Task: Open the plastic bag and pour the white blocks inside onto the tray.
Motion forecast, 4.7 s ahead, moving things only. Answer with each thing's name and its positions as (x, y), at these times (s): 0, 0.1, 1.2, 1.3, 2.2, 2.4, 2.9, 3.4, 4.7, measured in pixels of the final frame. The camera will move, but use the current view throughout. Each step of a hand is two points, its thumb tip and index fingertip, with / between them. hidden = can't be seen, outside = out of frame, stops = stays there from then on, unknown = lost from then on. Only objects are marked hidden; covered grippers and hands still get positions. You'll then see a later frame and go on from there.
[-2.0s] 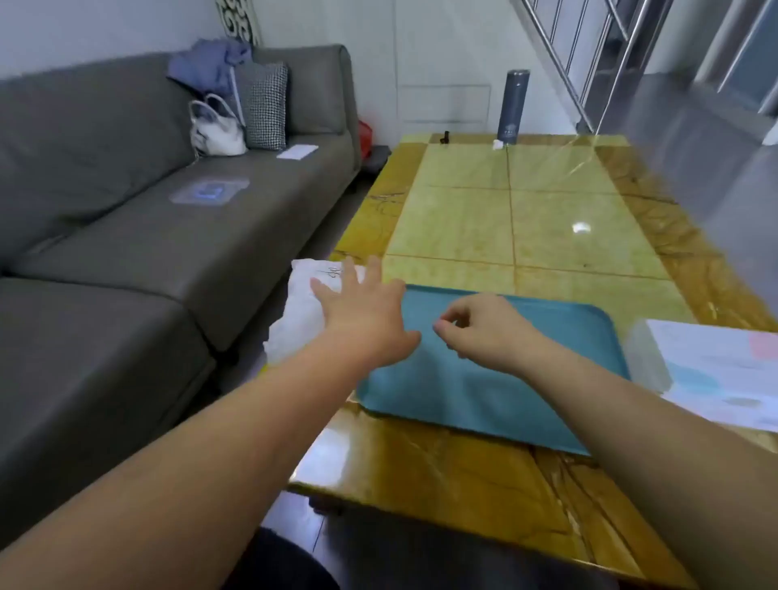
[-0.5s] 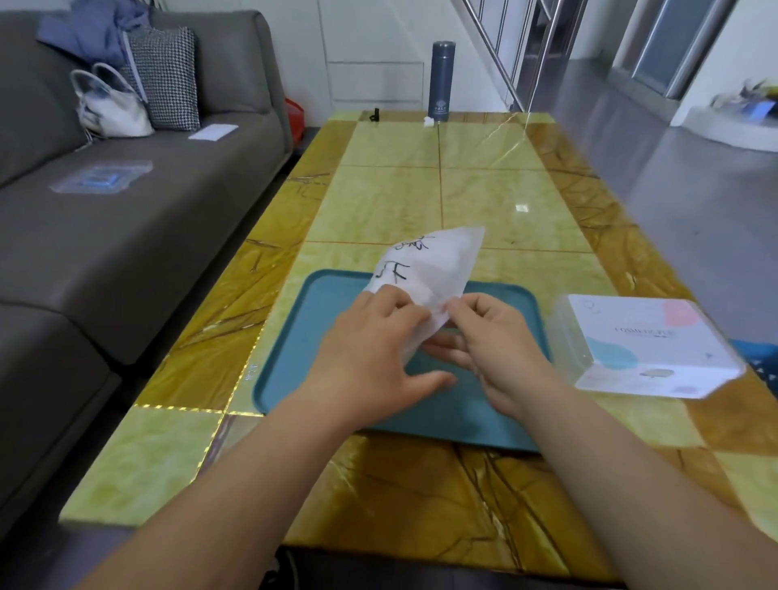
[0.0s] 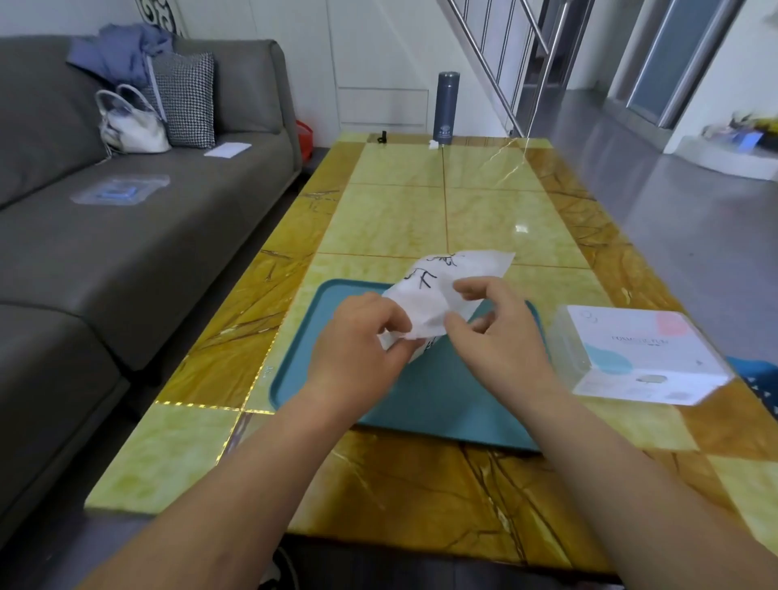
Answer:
translucent white plastic bag with black lettering: (435, 292) (435, 289) (422, 299) (412, 309) (394, 316) (401, 320) (424, 318) (433, 322) (425, 308)
left hand: (416, 337)/(406, 330) (417, 330)/(404, 329) (375, 302)/(390, 289) (345, 293)/(362, 287) (351, 290)/(355, 293) (373, 308)/(378, 286) (400, 315)/(378, 289) (420, 282)/(403, 282) (434, 302)/(429, 299)
right hand: (453, 315)/(453, 291) (439, 337)/(422, 321) (451, 310)/(445, 307) (464, 306)/(460, 306) (491, 294)/(488, 288) (484, 296)/(481, 291) (489, 274)/(484, 270) (480, 281)/(453, 286) (444, 256)/(424, 281)

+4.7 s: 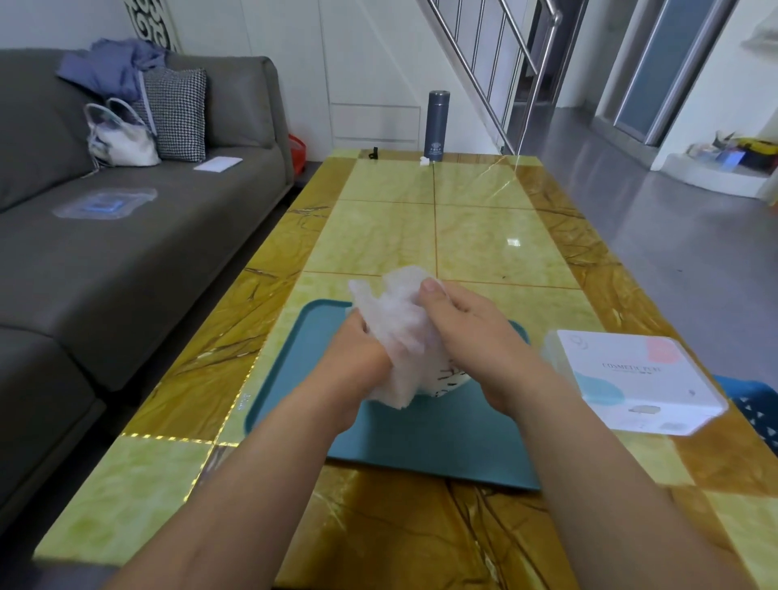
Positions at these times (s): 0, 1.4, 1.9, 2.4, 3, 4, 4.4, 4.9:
translucent white plastic bag with black lettering: (407, 338) (480, 317) (501, 293) (492, 301) (529, 294) (576, 254) (499, 263) (222, 293)
pile of white cotton pads: hidden (374, 369) (406, 365) stops
left hand: (418, 330)/(413, 326) (421, 370)/(421, 340) (484, 338)/(457, 280) (502, 368)/(461, 292) (480, 364)/(475, 334) (492, 356)/(471, 294) (447, 326)/(447, 317) (282, 351)/(259, 324)
right hand: (427, 283)/(408, 308) (497, 290)/(491, 304) (509, 272)/(502, 279) (513, 258)/(473, 284) (562, 254)/(523, 282) (604, 230)/(617, 217) (539, 229)/(497, 248) (323, 385)/(337, 350)

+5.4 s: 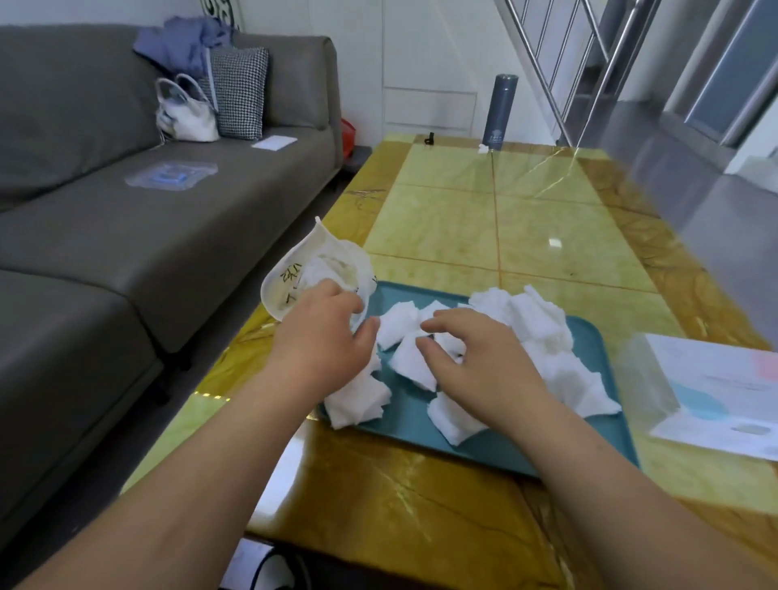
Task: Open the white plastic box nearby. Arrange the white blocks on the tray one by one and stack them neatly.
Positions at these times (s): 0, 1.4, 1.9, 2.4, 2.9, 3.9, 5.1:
white plastic box with hinged lid: (705, 394) (705, 394) (701, 384) (714, 389) (728, 385) (740, 407) (740, 407)
small stack of white cotton pads: hidden (664, 339) (694, 351) (736, 368) (736, 368) (675, 348) (596, 335)
left hand: (376, 313)/(362, 303) (595, 361)/(587, 359) (725, 406)/(713, 366) (746, 420)/(687, 361) (673, 299)/(678, 283) (590, 355)/(597, 337) (538, 355)/(543, 329)
right hand: (423, 341)/(420, 328) (673, 354)/(671, 333) (741, 355)/(746, 334) outside (745, 357)/(755, 334) (671, 356)/(647, 341) (576, 332)/(584, 325)

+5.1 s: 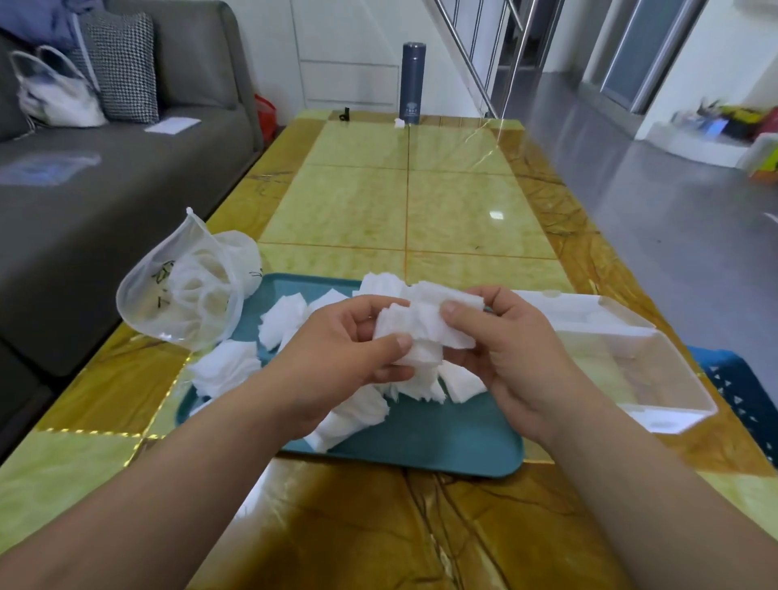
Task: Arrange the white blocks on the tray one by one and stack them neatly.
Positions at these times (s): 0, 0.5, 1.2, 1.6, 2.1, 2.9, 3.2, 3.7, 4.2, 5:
small stack of white cotton pads: (425, 319) (430, 311) (429, 330) (427, 326) (445, 329) (429, 309) (439, 316) (434, 336) (427, 325) (430, 328)
left hand: (407, 340)/(415, 311) (387, 317)/(388, 288) (409, 334)/(400, 314) (415, 330)/(398, 309) (410, 340)/(421, 327) (366, 297)/(378, 302) (406, 307)/(408, 311) (415, 331)/(416, 332) (418, 328)/(389, 326) (403, 314)/(426, 319)
right hand: (445, 311)/(453, 303) (462, 315)/(457, 303) (438, 325)/(412, 309) (425, 338)/(413, 315) (452, 332)/(442, 291) (466, 316)/(472, 312) (459, 325)/(451, 310) (433, 342)/(418, 317) (428, 341)/(421, 323) (448, 325)/(424, 305)

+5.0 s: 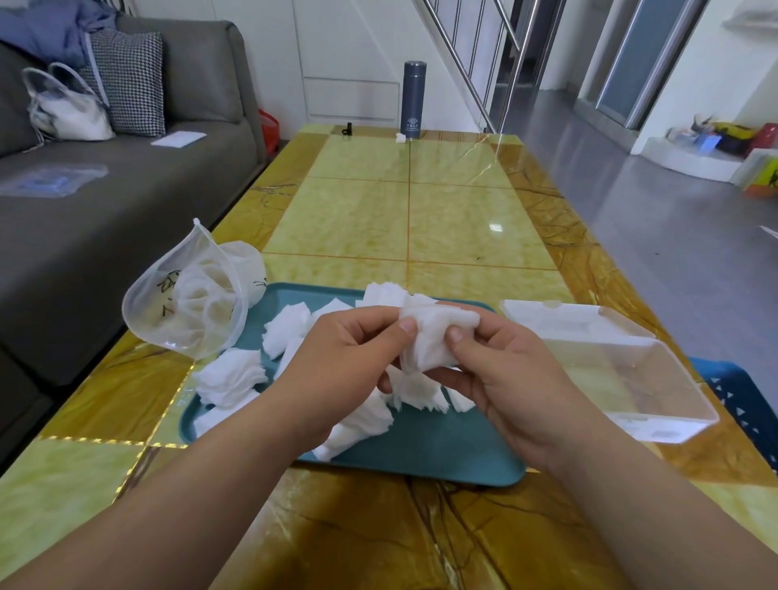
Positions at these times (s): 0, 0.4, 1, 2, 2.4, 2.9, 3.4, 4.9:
left hand: (407, 322)/(429, 327) (398, 322)/(415, 333) (394, 307)/(405, 322) (418, 324)/(405, 329) (400, 333)/(409, 312) (413, 338)/(423, 353) (410, 337)/(420, 338) (425, 337)/(400, 338)
right hand: (451, 333)/(427, 314) (456, 330)/(435, 312) (459, 325)/(442, 310) (439, 332)/(413, 323) (452, 346)/(437, 319) (451, 358)/(431, 313) (449, 366)/(428, 334) (434, 341)/(411, 330)

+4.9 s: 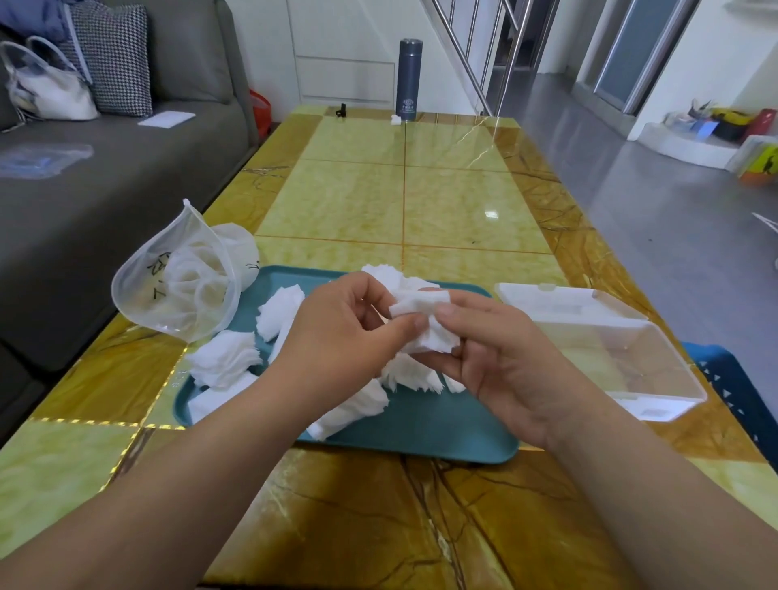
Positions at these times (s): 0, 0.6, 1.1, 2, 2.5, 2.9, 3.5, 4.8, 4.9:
small stack of white cotton pads: (424, 319) (441, 317) (432, 299) (429, 320) (438, 324) (546, 314) (550, 337) (544, 348) (543, 348)
left hand: (420, 318)/(395, 318) (403, 309)/(413, 317) (361, 263)/(370, 271) (410, 303)/(398, 286) (429, 343)/(436, 343) (510, 313)/(511, 304) (557, 361)/(552, 345) (432, 371)/(432, 361) (426, 368)/(425, 358)
right hand: (429, 321)/(406, 310) (447, 322)/(425, 296) (466, 307)/(455, 301) (440, 330)/(432, 308) (443, 344)/(422, 286) (549, 315)/(547, 315) (549, 350)/(566, 364) (490, 361)/(468, 333) (472, 386)/(455, 367)

